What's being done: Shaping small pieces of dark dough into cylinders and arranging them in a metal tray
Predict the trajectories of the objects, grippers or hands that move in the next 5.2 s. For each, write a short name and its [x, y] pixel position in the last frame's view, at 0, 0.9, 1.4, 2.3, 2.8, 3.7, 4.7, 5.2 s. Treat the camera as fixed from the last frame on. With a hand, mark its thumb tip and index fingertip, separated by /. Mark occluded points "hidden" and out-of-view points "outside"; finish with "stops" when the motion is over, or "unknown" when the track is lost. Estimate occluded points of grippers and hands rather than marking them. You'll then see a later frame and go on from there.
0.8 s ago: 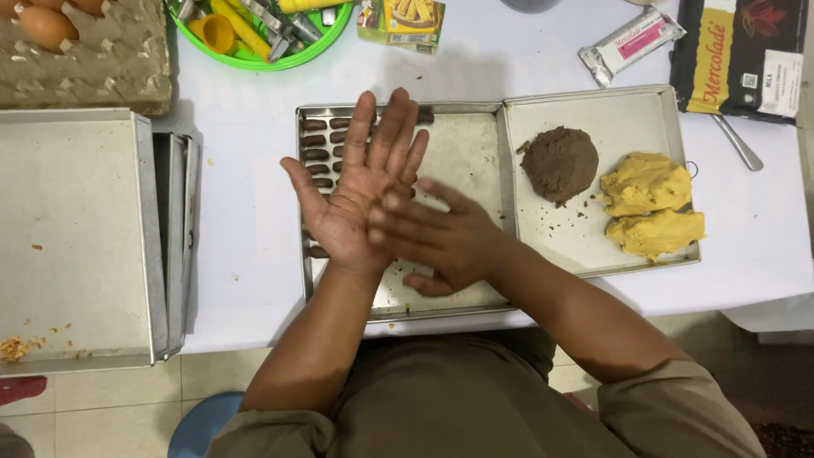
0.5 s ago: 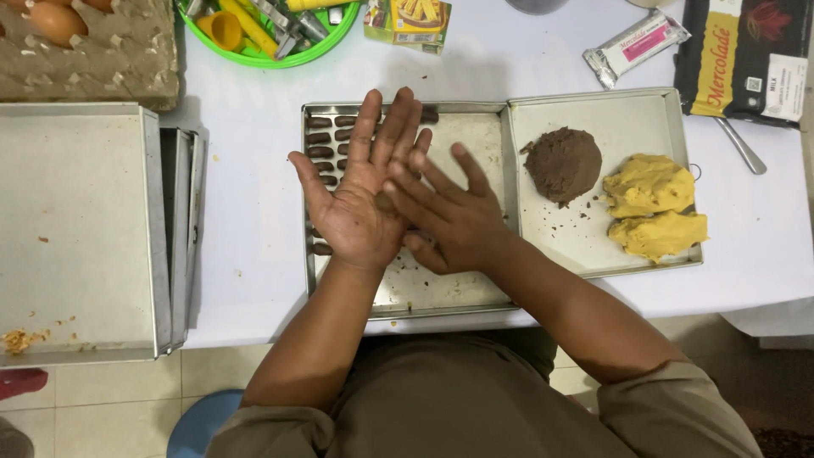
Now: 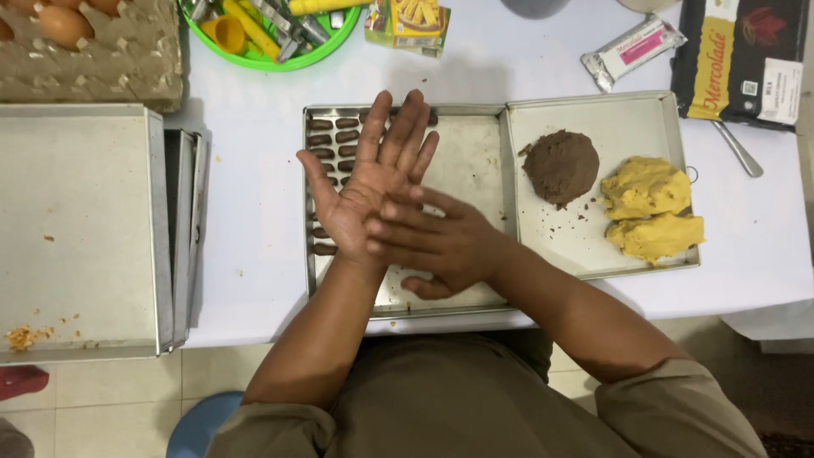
small dark dough cylinder: hidden hidden [390, 197] [392, 198] [423, 183] [446, 165] [456, 168] [454, 168]
left hand: [299, 152]/[385, 94] [306, 153]/[394, 97] [304, 152]/[390, 97] [306, 147]/[396, 97] [376, 159]/[426, 119] [436, 165]/[441, 146] [452, 175]/[452, 160] [459, 178]/[453, 161]
right hand: [402, 273]/[373, 233] [407, 252]/[384, 202] [415, 224]/[395, 175] [400, 215]/[402, 190] [431, 189]/[437, 180] [464, 171]/[467, 167] [562, 207]/[560, 188] [492, 230]/[476, 167]

